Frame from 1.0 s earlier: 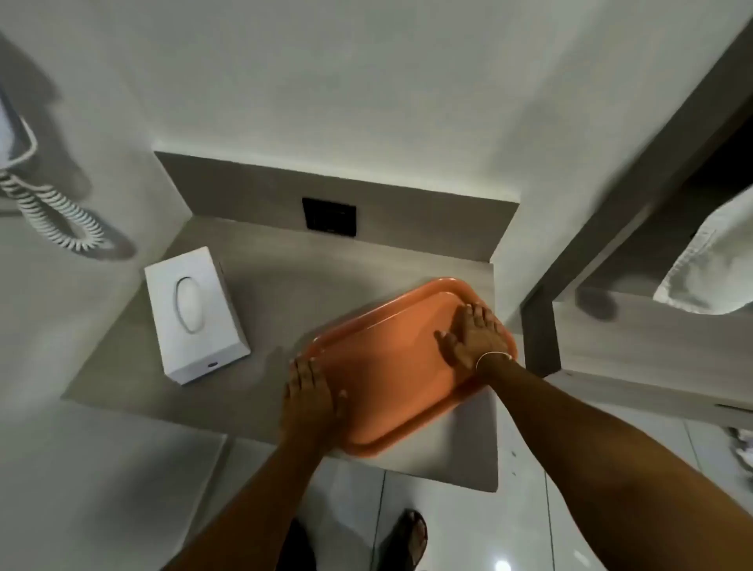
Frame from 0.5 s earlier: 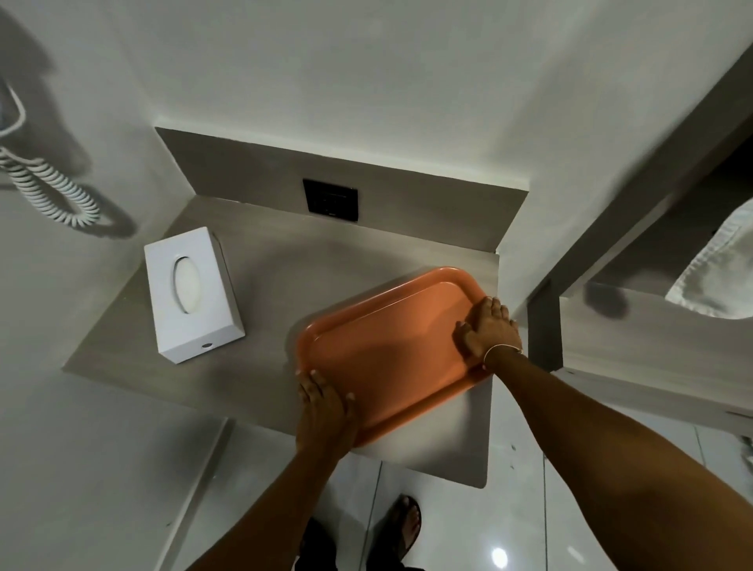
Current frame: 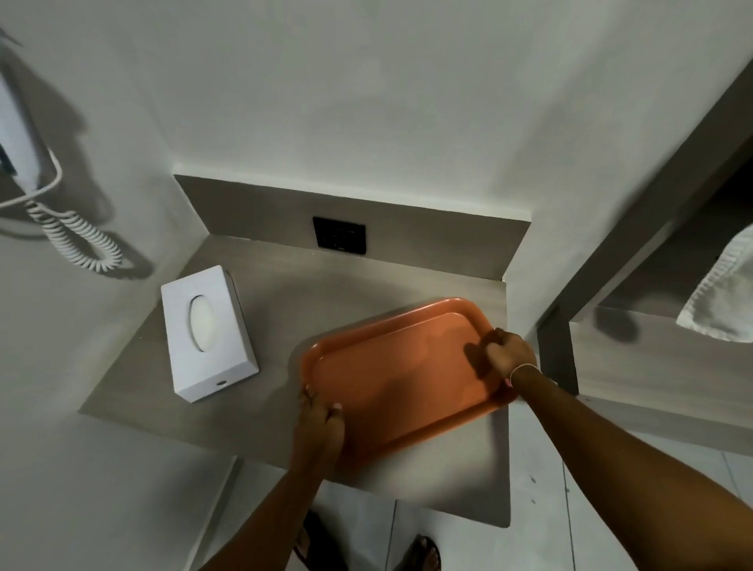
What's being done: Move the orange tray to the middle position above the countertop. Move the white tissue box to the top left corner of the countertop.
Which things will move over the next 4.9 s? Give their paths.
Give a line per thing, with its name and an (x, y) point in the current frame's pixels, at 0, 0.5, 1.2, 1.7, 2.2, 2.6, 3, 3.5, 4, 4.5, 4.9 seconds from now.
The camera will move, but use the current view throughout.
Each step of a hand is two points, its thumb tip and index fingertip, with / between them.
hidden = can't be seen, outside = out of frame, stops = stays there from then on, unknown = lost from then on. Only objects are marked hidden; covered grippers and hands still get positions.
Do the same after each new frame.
orange plastic tray: (406, 379) (389, 329) (380, 319) (384, 312) (387, 305) stops
white tissue box: (207, 332) (207, 332) (207, 332) (207, 332) (207, 332) (211, 332) (210, 333) (206, 329) (201, 280) (200, 274) (189, 272)
left hand: (336, 403)/(313, 381) (310, 312)/(307, 294) (308, 322)/(303, 300) (312, 360)/(310, 331) (313, 350)/(311, 318) (199, 330)/(182, 310) (192, 343)/(168, 323) (175, 336)/(159, 315) (170, 273)/(168, 259) (173, 287)/(164, 267) (163, 364)/(149, 348)
right hand: (482, 345)/(481, 348) (463, 331)/(457, 330) (425, 346)/(446, 317) (392, 381)/(418, 354) (396, 367)/(421, 341) (246, 331)/(256, 294) (216, 329)/(222, 299) (220, 331)/(222, 299) (202, 293)/(215, 262) (192, 299)/(203, 273) (207, 349)/(194, 315)

